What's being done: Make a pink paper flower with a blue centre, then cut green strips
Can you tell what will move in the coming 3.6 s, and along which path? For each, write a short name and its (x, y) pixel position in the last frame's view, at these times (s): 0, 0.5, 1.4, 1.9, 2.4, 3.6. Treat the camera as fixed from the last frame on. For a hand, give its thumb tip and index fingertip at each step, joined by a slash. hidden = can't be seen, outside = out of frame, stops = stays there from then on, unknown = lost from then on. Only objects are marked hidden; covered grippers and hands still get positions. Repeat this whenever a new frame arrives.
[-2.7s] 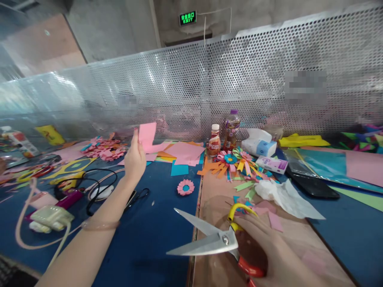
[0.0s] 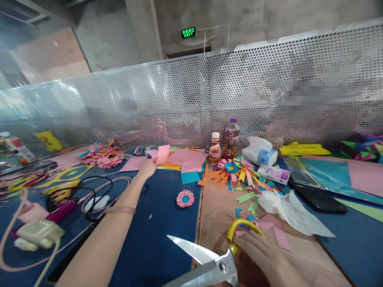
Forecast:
cut piece of pink paper: (160, 155) (159, 150) (163, 154) (161, 156) (153, 160) (154, 162)
left hand: (155, 165)/(157, 166) (160, 159)/(162, 163) (159, 164)/(161, 168) (158, 165)/(158, 169) (163, 167)/(164, 171) (176, 165)/(175, 172)
right hand: (246, 269)/(228, 240) (249, 259)/(232, 243) (245, 258)/(230, 243) (247, 256)/(229, 241) (247, 255)/(229, 241) (242, 263)/(225, 243)

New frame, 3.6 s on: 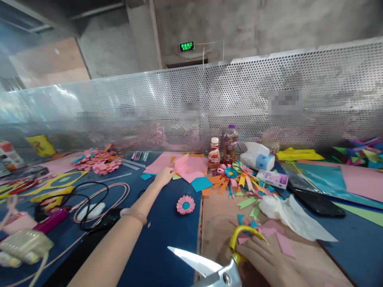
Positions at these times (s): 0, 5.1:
left hand: (176, 171)/(174, 178) (172, 169)/(170, 167)

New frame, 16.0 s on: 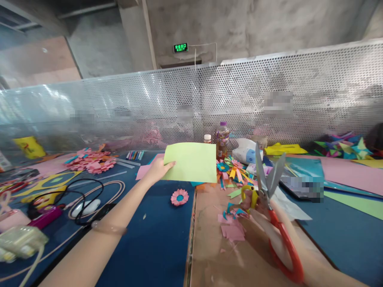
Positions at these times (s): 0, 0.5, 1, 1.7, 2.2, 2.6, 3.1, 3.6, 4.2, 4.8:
scissors with red and yellow handles: (268, 205) (268, 205) (267, 206) (260, 204) (257, 202) (256, 201) (259, 182) (222, 161) (208, 164) (212, 169)
light green paper sheet: (190, 163) (190, 164) (189, 173) (195, 163) (200, 160) (200, 159) (190, 137) (176, 132) (171, 131) (169, 126)
left hand: (176, 163)/(177, 161) (176, 163)/(176, 161) (177, 169)/(178, 165) (184, 157)/(184, 151) (190, 153)/(189, 147) (189, 150)/(188, 145) (175, 137)/(171, 134) (160, 134)/(158, 132) (153, 133)/(151, 132) (153, 131)/(151, 128)

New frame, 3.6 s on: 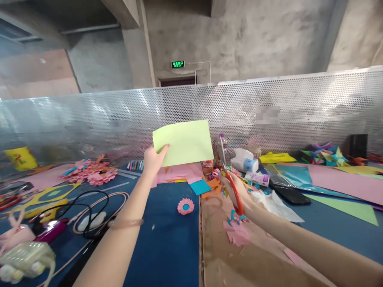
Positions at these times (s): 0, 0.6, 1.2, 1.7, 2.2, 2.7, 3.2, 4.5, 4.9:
scissors with red and yellow handles: (226, 170) (212, 172) (216, 178) stops
light green paper sheet: (183, 143) (178, 142) (177, 138) (180, 139) (186, 143) stops
right hand: (221, 177)/(222, 182) (208, 179)/(209, 181) (211, 185)/(210, 183) stops

